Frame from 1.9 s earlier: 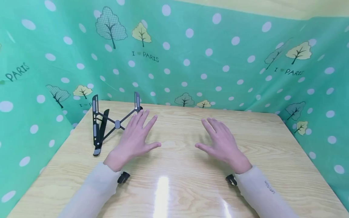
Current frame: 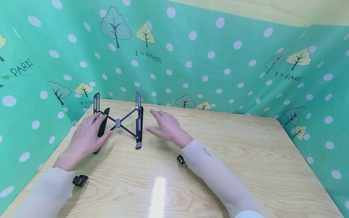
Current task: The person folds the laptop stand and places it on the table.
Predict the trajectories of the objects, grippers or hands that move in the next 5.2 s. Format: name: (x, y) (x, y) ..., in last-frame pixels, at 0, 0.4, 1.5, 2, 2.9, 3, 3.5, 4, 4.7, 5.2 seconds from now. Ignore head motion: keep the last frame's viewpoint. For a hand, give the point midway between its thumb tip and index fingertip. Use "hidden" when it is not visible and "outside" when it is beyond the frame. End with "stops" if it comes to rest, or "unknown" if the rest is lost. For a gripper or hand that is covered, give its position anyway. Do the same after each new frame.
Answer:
black folding laptop stand: (118, 123) (118, 123) (118, 123) (118, 123) (120, 123) (120, 124) (122, 124) (128, 125) (137, 126) (143, 126)
left hand: (105, 124) (94, 120) (92, 119) (92, 119) (94, 119) (94, 119) (96, 120) (103, 121) (112, 122) (118, 123)
right hand: (146, 119) (137, 116) (134, 115) (135, 115) (136, 116) (137, 116) (140, 117) (146, 118) (155, 120) (160, 120)

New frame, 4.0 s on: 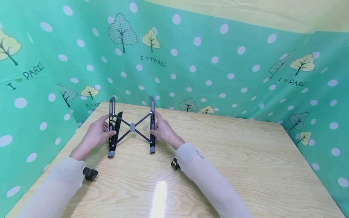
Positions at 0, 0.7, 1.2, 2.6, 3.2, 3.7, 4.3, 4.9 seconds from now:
black folding laptop stand: (133, 128) (141, 129) (147, 129) (161, 131) (169, 132) (173, 133) (179, 133) (184, 135)
left hand: (108, 123) (117, 124) (122, 125) (138, 126) (146, 127) (150, 127) (157, 128) (162, 128)
right hand: (149, 121) (159, 122) (164, 123) (179, 126) (187, 128) (191, 129) (197, 130) (202, 132)

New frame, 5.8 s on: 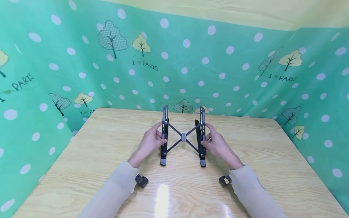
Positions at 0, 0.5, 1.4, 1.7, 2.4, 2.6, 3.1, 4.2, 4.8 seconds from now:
left hand: (161, 132) (161, 131) (161, 131) (161, 131) (162, 132) (163, 133) (164, 133) (168, 134) (172, 135)
right hand: (202, 133) (202, 133) (202, 133) (201, 133) (199, 134) (198, 134) (196, 134) (188, 135) (183, 136)

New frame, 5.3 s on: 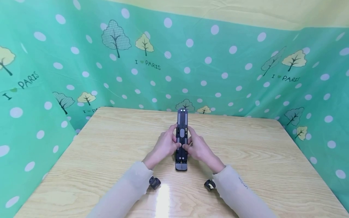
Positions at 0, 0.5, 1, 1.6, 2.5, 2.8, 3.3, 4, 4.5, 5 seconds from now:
black folding laptop stand: (182, 137) (182, 137) (183, 137) (184, 138) (185, 138) (184, 138) (184, 138) (187, 138) (188, 139) (190, 139)
left hand: (176, 135) (176, 135) (176, 137) (177, 136) (178, 148) (176, 157) (176, 160) (176, 161) (175, 159) (175, 157)
right hand: (183, 136) (183, 136) (185, 136) (186, 138) (192, 118) (189, 115) (188, 116) (191, 117) (195, 119) (200, 122)

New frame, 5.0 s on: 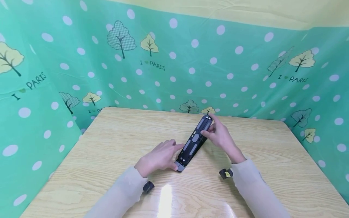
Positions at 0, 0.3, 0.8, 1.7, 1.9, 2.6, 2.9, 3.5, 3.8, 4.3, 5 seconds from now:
left hand: (179, 158) (179, 160) (180, 163) (176, 158) (173, 156) (169, 149) (167, 147) (161, 152) (162, 151) (162, 147) (161, 139)
right hand: (204, 122) (205, 123) (204, 124) (206, 126) (206, 126) (207, 129) (207, 129) (212, 125) (213, 126) (213, 133) (210, 140)

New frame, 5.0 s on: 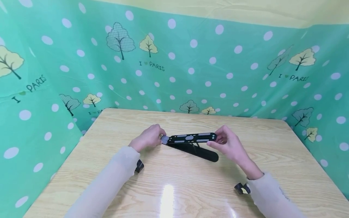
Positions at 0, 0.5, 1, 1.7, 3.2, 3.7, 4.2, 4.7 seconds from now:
left hand: (161, 140) (161, 136) (163, 144) (164, 142) (173, 131) (178, 130) (180, 130) (181, 131)
right hand: (210, 140) (208, 142) (209, 137) (208, 139) (199, 149) (193, 153) (190, 155) (188, 155)

